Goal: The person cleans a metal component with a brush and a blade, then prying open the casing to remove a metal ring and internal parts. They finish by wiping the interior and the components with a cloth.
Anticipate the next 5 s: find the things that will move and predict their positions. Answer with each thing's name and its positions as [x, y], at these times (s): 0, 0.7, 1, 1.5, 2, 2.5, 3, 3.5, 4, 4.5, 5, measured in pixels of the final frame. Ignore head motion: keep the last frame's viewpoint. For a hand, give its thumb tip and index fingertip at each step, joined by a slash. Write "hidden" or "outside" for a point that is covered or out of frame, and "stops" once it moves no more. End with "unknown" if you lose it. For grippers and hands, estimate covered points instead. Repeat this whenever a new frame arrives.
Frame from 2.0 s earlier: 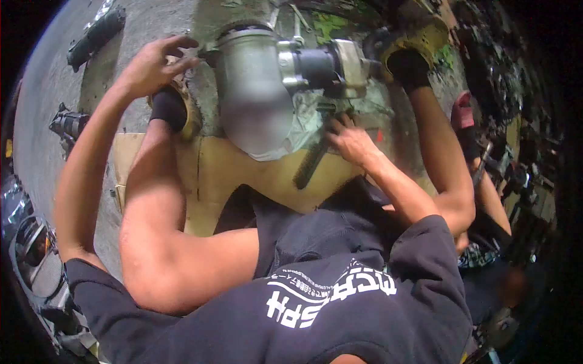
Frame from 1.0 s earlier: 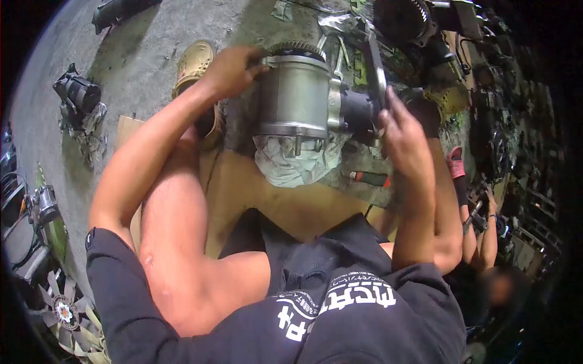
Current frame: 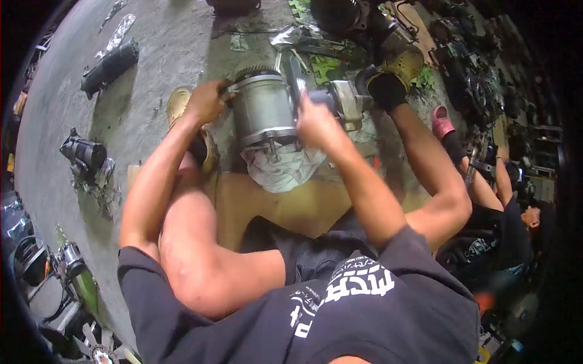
black-handled wire brush: [296, 86] [313, 81] [315, 52] [340, 71] [296, 79] [311, 50] [327, 60] [265, 74] [236, 81] [264, 53] [282, 49]
left hand: [233, 98]/[229, 86] [236, 97]/[237, 88] [237, 96]/[236, 90] [236, 94]/[230, 85] [234, 94]/[227, 83] [233, 94]/[227, 85] [233, 94]/[226, 85] [221, 106]/[221, 91] [215, 110]/[223, 93] [227, 94]/[225, 95] [227, 94]/[225, 96]
right hand: [303, 112]/[305, 100] [326, 98]/[315, 83] [332, 80]/[320, 68] [357, 107]/[351, 89] [301, 98]/[301, 85] [330, 74]/[326, 74] [338, 94]/[328, 74] [303, 119]/[284, 90] [260, 99]/[243, 85] [281, 68]/[284, 69] [296, 61]/[293, 56]

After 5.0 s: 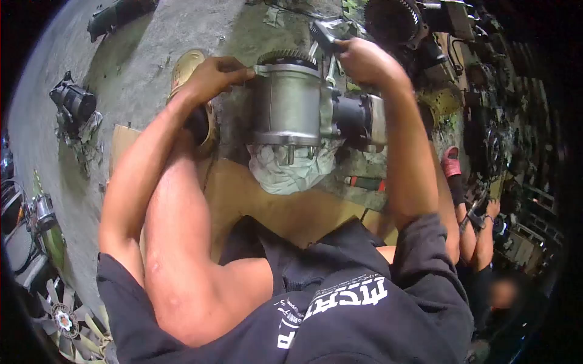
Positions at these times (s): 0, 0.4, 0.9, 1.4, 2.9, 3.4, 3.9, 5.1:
silver metal compressor housing with gear: [303, 105] [309, 106] [306, 104] [308, 102] [312, 110] [303, 109] [299, 108] [285, 109]
black-handled wire brush: [330, 42] [342, 44] [354, 38] [336, 61] [393, 165] [364, 167] [335, 98] [321, 117]
left hand: [252, 74]/[247, 74] [253, 73]/[246, 73] [255, 75]/[244, 75] [269, 70]/[259, 63] [264, 74]/[253, 67] [261, 74]/[252, 64] [269, 77]/[258, 63] [254, 50]/[250, 64]
right hand: [343, 62]/[338, 54] [351, 61]/[345, 50] [378, 68]/[362, 46] [358, 88]/[343, 68] [381, 204]/[396, 184] [361, 211]/[363, 193] [332, 144]/[341, 122] [386, 148]/[354, 123]

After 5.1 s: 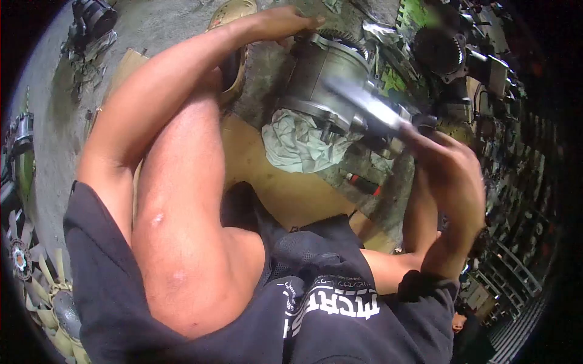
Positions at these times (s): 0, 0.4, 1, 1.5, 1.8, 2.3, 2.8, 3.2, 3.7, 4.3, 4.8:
silver metal compressor housing with gear: [337, 86] [329, 84] [323, 80] [323, 84] [323, 84] [331, 83] [348, 85] [352, 85] [356, 88] [362, 90] [361, 87]
black-handled wire brush: [375, 107] [338, 94] [278, 83] [313, 50] [413, 3] [342, 17] [381, 14] [397, 38] [407, 66] [388, 56] [402, 113]
left hand: [323, 22]/[306, 33] [323, 29]/[318, 33] [333, 35]/[311, 34] outside outside [284, 39]/[298, 35] [287, 41]/[298, 36] [284, 35]/[295, 33] [287, 38]/[298, 33] [288, 34]/[299, 31] [297, 37]/[312, 24]
right hand: [423, 157]/[405, 125] [388, 120]/[359, 95] [332, 107]/[316, 96] [368, 79]/[331, 60] [453, 65]/[433, 22] [361, 52]/[349, 34] [406, 62]/[391, 35] [409, 65]/[400, 54] [409, 92]/[403, 76] [392, 84]/[388, 65] [396, 169]/[409, 141]

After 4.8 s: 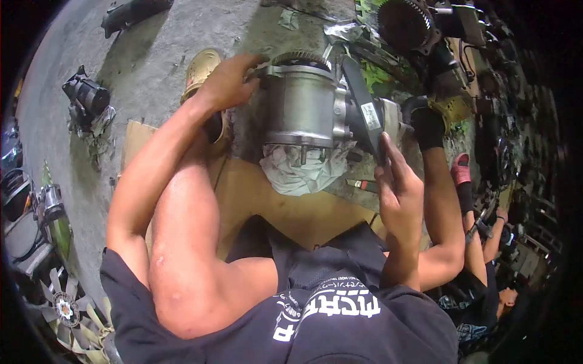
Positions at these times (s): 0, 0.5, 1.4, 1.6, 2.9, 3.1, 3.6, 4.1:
silver metal compressor housing with gear: [312, 106] [328, 109] [361, 140] [359, 179] [372, 123] [361, 103] [323, 104] [328, 101]
black-handled wire brush: [368, 111] [351, 177] [388, 184] [405, 206] [393, 171] [376, 154] [375, 108] [380, 37]
left hand: [254, 75]/[263, 57] [279, 78]/[277, 64] [301, 78]/[295, 69] [343, 116]/[348, 103] [302, 72]/[302, 54] [304, 57]/[301, 43] [292, 48]/[286, 64] [307, 57]/[293, 61]
right hand: [380, 170]/[384, 137] [344, 220]/[356, 194] [389, 224]/[398, 198] [391, 241]/[403, 217] [393, 219]/[402, 194] [372, 208]/[384, 176] [379, 161]/[386, 123] [402, 78]/[392, 54]

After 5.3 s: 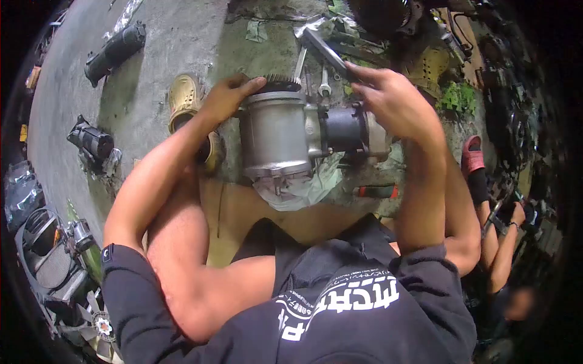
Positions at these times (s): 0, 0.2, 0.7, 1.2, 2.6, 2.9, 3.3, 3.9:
black-handled wire brush: [332, 56] [306, 67] [311, 63] [329, 52] [318, 105] [318, 102] [352, 203] [334, 188]
left hand: [262, 81]/[252, 91] [264, 82]/[244, 78] [250, 72]/[246, 77] [254, 74]/[246, 80] [254, 71]/[250, 73] [254, 72]/[249, 74] [254, 69]/[250, 64] [253, 67]/[247, 65]
right hand: [353, 93]/[346, 79] [319, 98]/[312, 79] [339, 99]/[324, 80] [367, 92]/[346, 70] [320, 151]/[331, 116] [318, 145]/[328, 115] [385, 218]/[378, 201] [370, 198]/[363, 173]

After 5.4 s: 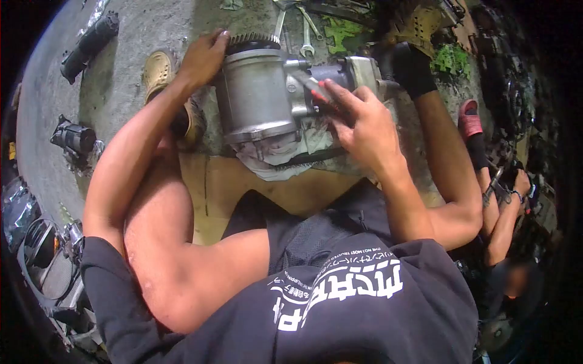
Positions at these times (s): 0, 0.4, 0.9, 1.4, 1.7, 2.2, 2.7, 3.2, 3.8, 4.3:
red and black utility knife: [322, 94] [327, 92] [325, 86] [325, 83] [319, 68] [317, 68] [318, 71] [309, 76] stops
right hand: [334, 120]/[328, 85] [344, 114]/[331, 82] [350, 103]/[329, 76] [352, 96]/[326, 72] [350, 83]/[325, 60] [353, 82]/[323, 61] [350, 86]/[321, 65] [338, 83]/[311, 61] [341, 82]/[311, 63] [340, 85]/[310, 67]

